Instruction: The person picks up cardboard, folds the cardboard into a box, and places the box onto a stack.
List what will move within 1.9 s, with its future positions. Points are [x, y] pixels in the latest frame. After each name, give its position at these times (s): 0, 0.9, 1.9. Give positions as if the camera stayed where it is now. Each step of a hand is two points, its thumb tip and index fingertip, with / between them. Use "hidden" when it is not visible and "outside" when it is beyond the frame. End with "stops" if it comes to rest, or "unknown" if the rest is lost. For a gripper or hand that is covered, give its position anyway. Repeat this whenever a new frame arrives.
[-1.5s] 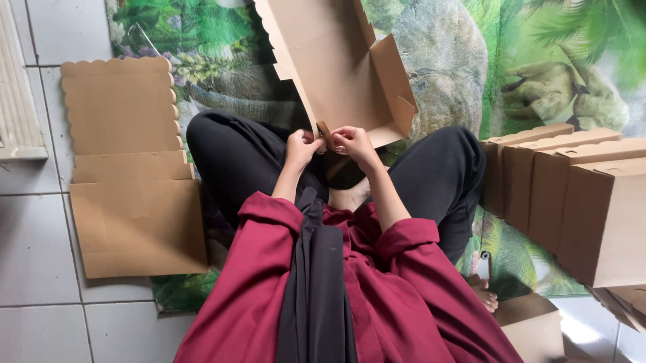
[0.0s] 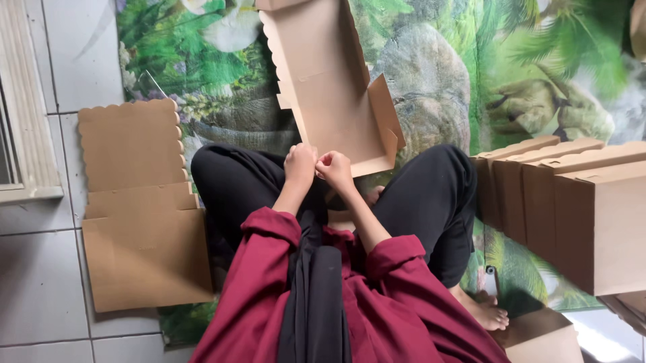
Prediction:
right hand: [316, 164]/[319, 163] [316, 162]/[317, 161] [330, 149]/[327, 144]

